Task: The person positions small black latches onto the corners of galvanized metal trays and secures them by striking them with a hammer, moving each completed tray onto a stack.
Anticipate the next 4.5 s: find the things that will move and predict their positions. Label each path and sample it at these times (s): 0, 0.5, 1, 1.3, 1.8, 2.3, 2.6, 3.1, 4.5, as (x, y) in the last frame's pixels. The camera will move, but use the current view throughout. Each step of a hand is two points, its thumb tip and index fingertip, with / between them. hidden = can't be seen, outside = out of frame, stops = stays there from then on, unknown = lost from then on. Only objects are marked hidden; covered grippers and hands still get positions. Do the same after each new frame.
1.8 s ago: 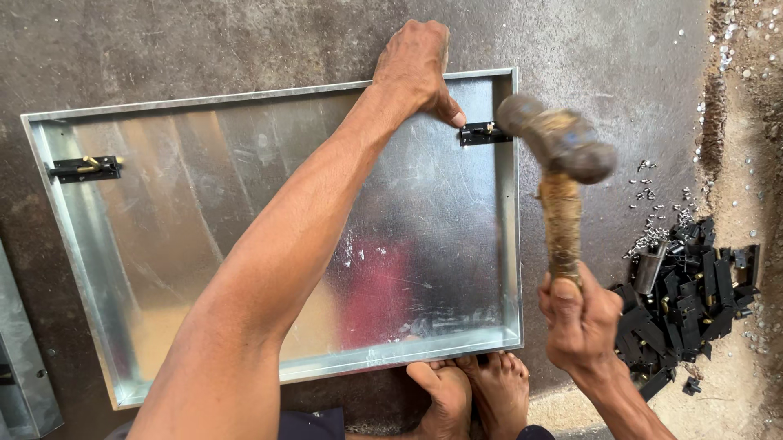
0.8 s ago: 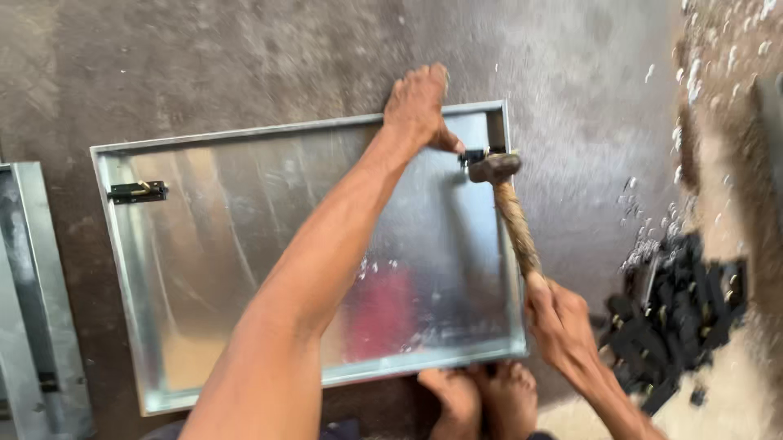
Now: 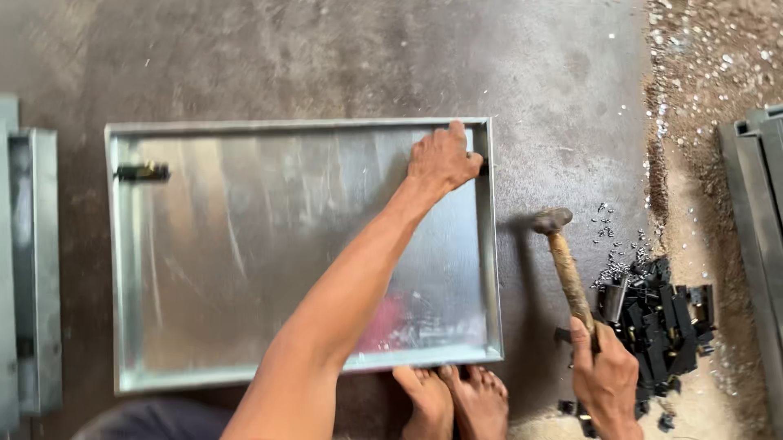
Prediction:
wooden-handled ball-peen hammer: (568, 275) (498, 393) stops
galvanized metal tray: (303, 251) (341, 295) outside hidden outside outside hidden hidden hidden
galvanized metal tray: hidden hidden hidden hidden hidden hidden outside outside (706, 365)
left hand: (470, 155)/(453, 135) (372, 433)/(380, 416) outside unknown
right hand: (578, 325)/(587, 324) (434, 386)/(451, 365) (297, 410)/(287, 402) outside outside/(158, 433) (230, 436)/(220, 430) outside outside (630, 371)/(622, 381)

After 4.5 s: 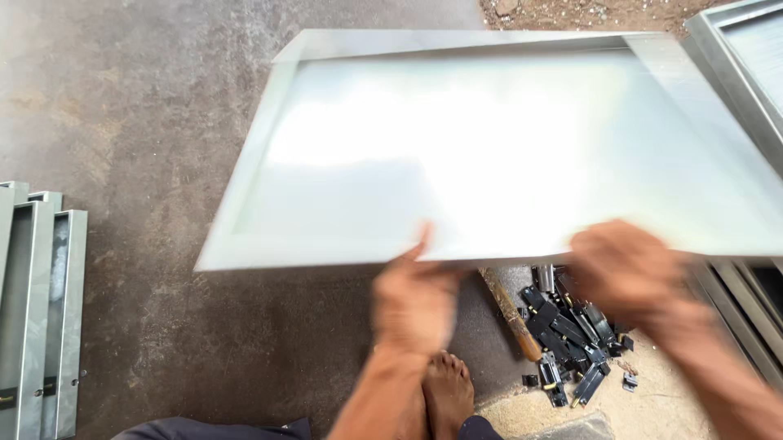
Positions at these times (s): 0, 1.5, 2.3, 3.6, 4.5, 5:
wooden-handled ball-peen hammer: (505, 308) (512, 272) (524, 331) stops
galvanized metal tray: (489, 153) (285, 236) (277, 266) stops
black latch with brass bolt: hidden hidden hidden (369, 224) (384, 192) (389, 194)
left hand: (431, 247)/(444, 232) (376, 303)/(344, 318) (379, 349)/(355, 351) (370, 239)/(364, 214) (380, 195)/(380, 193) (387, 200)/(385, 194)
right hand: (542, 248)/(538, 256) (525, 310)/(519, 301) (547, 298)/(563, 283) (524, 205)/(530, 201) (411, 176)/(408, 172) (412, 186)/(414, 181)

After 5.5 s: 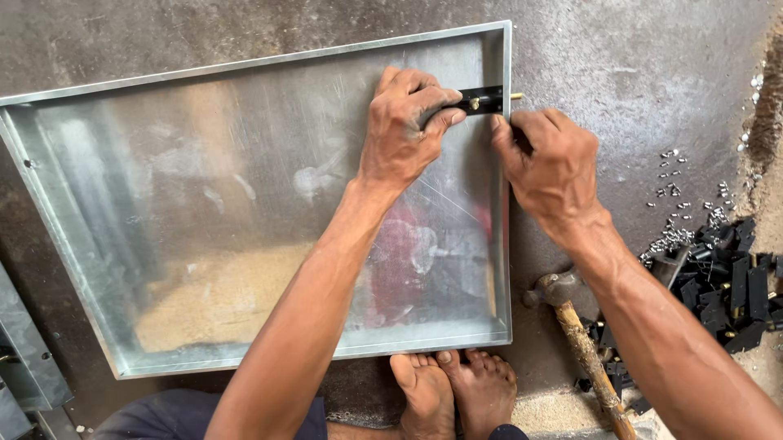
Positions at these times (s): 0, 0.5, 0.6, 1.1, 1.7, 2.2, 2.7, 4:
wooden-handled ball-peen hammer: (586, 356) (590, 351) (592, 353) (595, 334) (565, 169) (758, 216) outside (640, 262)
black latch with brass bolt: (477, 101) (491, 104) (485, 112) (471, 124) (478, 126) (512, 105) stops
left hand: (459, 113)/(456, 95) (477, 115)/(464, 102) (475, 117)/(459, 105) (468, 125)/(457, 114) (462, 123)/(458, 119) (463, 128)/(454, 87) (637, 307)/(667, 293) (467, 17)/outside
right hand: (493, 122)/(509, 121) (573, 366)/(611, 349) (615, 363)/(648, 357) (594, 371)/(606, 342) (570, 233)/(568, 261) (727, 299)/(685, 318) outside/(765, 386) (645, 328)/(627, 351)

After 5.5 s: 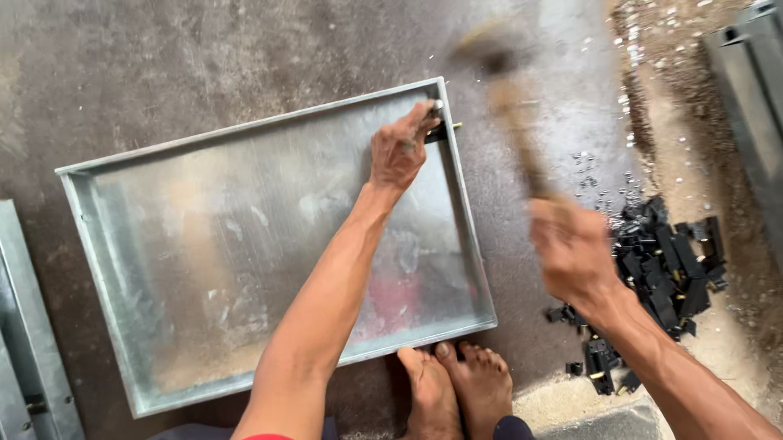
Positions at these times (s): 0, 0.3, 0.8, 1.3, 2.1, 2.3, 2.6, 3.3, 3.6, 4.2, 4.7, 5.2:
wooden-handled ball-peen hammer: (524, 147) (597, 201) (665, 234) (611, 243) (574, 122) (665, 174) (555, 276) (560, 320) (560, 320) (565, 307) (570, 296) (509, 201)
galvanized metal tray: (284, 244) (284, 244) (284, 244) (284, 244) (284, 244) (284, 244) (284, 244) (277, 242) (279, 261) (280, 280) (295, 244) (294, 248)
thin steel punch: (433, 110) (436, 114) (572, 188) stops
thick steel cylinder: hidden hidden hidden (419, 109) (426, 111) (435, 113) (451, 130) (579, 212) (578, 221) stops
left hand: (425, 128)/(430, 109) (436, 121)/(431, 122) (617, 268)/(599, 265) (430, 122)/(428, 98) (428, 121)/(427, 98) (432, 120)/(431, 99) (451, 136)/(458, 115) (377, 321)/(363, 309) (375, 377)/(363, 374) (379, 387)/(369, 392) (386, 328)/(380, 319) (421, 129)/(392, 71)
right hand: (536, 207)/(526, 223) (608, 252)/(601, 292) (665, 287)/(639, 316) (615, 296)/(601, 323) (546, 216)/(536, 245) (529, 203)/(520, 226) (567, 316)/(577, 327) (606, 234)/(609, 226) (519, 255)/(520, 243) (517, 260)/(530, 231) (577, 336)/(603, 327) (516, 256)/(512, 269)

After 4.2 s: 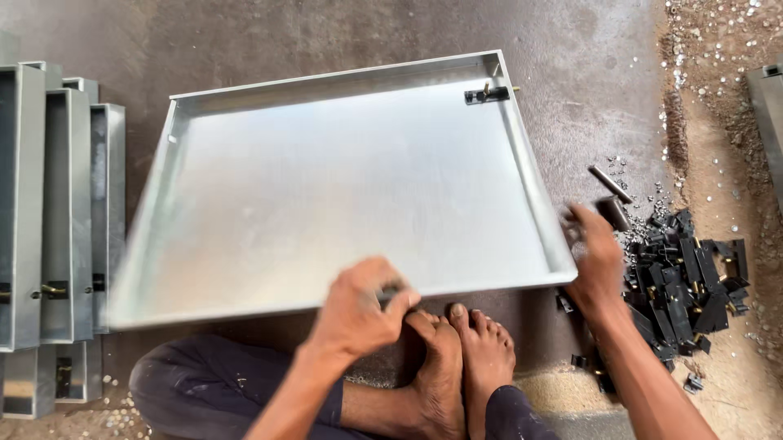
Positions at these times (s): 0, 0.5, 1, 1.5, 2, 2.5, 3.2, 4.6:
wooden-handled ball-peen hammer: (591, 304) (598, 294) (553, 183) (560, 197) (539, 194) (533, 185) (647, 184) (574, 236)
galvanized metal tray: (343, 193) (354, 180) (347, 193) (352, 189) (348, 190) (347, 193) (352, 198) (339, 179)
black latch with brass bolt: (487, 95) (492, 99) (501, 109) (506, 112) (500, 104) (501, 103) (499, 106) (460, 85)
left hand: (413, 294)/(404, 298) (420, 269)/(415, 263) (483, 106)/(468, 51) (487, 112)/(464, 71) (485, 107)/(461, 71) (485, 109)/(464, 51) (484, 111)/(463, 60) (386, 281)/(380, 279)
right hand: (555, 231)/(573, 204) (602, 321)/(629, 321) (556, 221)/(549, 238) (559, 225)/(557, 258) (550, 224)/(547, 257) (549, 209)/(546, 244) (579, 191)/(561, 212) (580, 277)/(592, 264)

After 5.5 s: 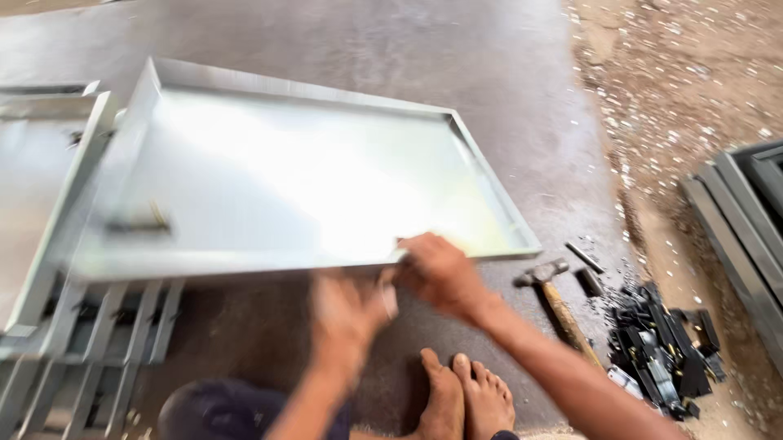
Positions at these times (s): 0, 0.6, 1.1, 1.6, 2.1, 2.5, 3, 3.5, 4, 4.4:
wooden-handled ball-peen hammer: (566, 318) (561, 337) (497, 309) (570, 352) (540, 385) (536, 407) stops
galvanized metal tray: (300, 177) (363, 223) (360, 220) (349, 219) (330, 218) (320, 216) stops
black latch with brass bolt: (137, 225) (244, 298) (240, 301) (229, 297) (193, 276) (181, 279) stops
black latch with brass bolt: hidden hidden hidden hidden hidden (569, 372) (402, 263) (407, 272) (430, 272) (436, 271)
left hand: (392, 306)/(389, 291) (414, 305)/(386, 303) (421, 308)/(388, 297) (448, 306)/(421, 293) (420, 305)/(398, 299) (482, 334)/(476, 338) (398, 272)/(405, 252) (405, 284)/(405, 261) (427, 278)/(429, 270) (430, 277)/(428, 266)
right hand: (396, 278)/(396, 254) (560, 360)/(577, 357) (495, 335)/(502, 318) (576, 353)/(551, 348) (569, 399)/(574, 385) (572, 377)/(573, 366) (597, 304)/(602, 296) (605, 299)/(610, 302) (470, 270)/(470, 261) (450, 277)/(459, 275)

